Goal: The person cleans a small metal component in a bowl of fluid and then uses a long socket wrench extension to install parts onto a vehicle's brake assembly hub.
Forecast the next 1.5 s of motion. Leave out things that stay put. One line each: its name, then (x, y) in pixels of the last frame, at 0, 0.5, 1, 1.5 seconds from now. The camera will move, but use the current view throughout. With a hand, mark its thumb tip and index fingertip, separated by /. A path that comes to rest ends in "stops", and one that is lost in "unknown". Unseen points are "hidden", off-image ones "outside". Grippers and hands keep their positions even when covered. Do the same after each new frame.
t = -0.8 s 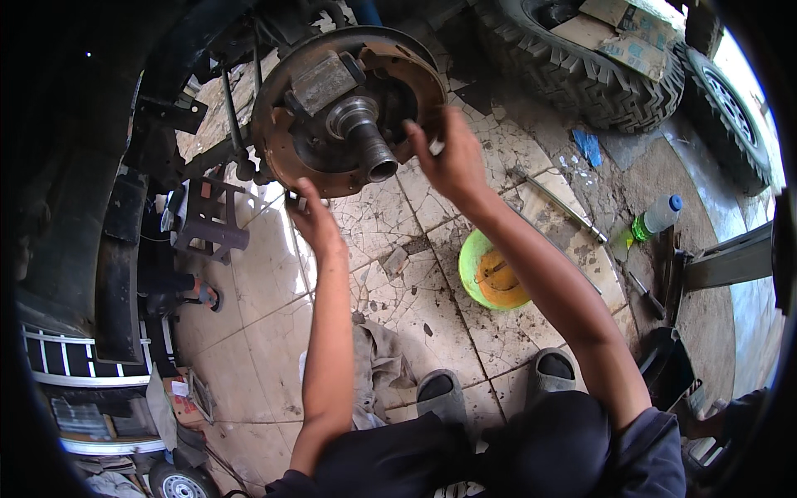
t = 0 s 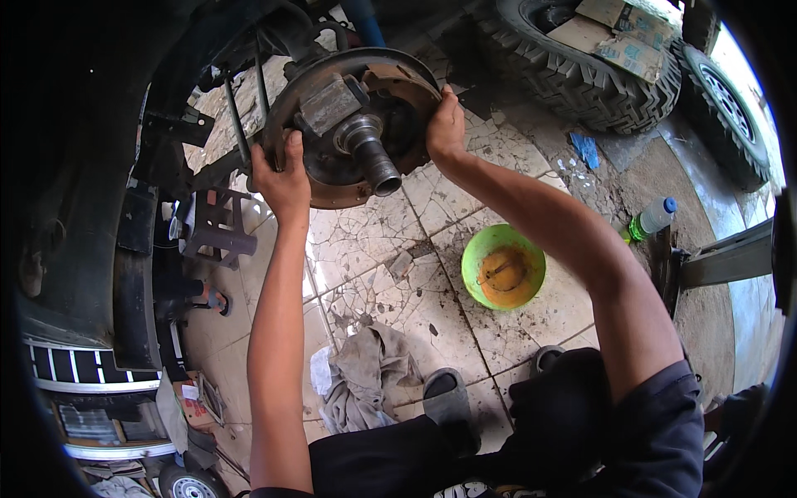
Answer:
left hand: (297, 133)/(278, 138) (291, 138)/(270, 131) (292, 141)/(261, 115) (336, 125)/(310, 92)

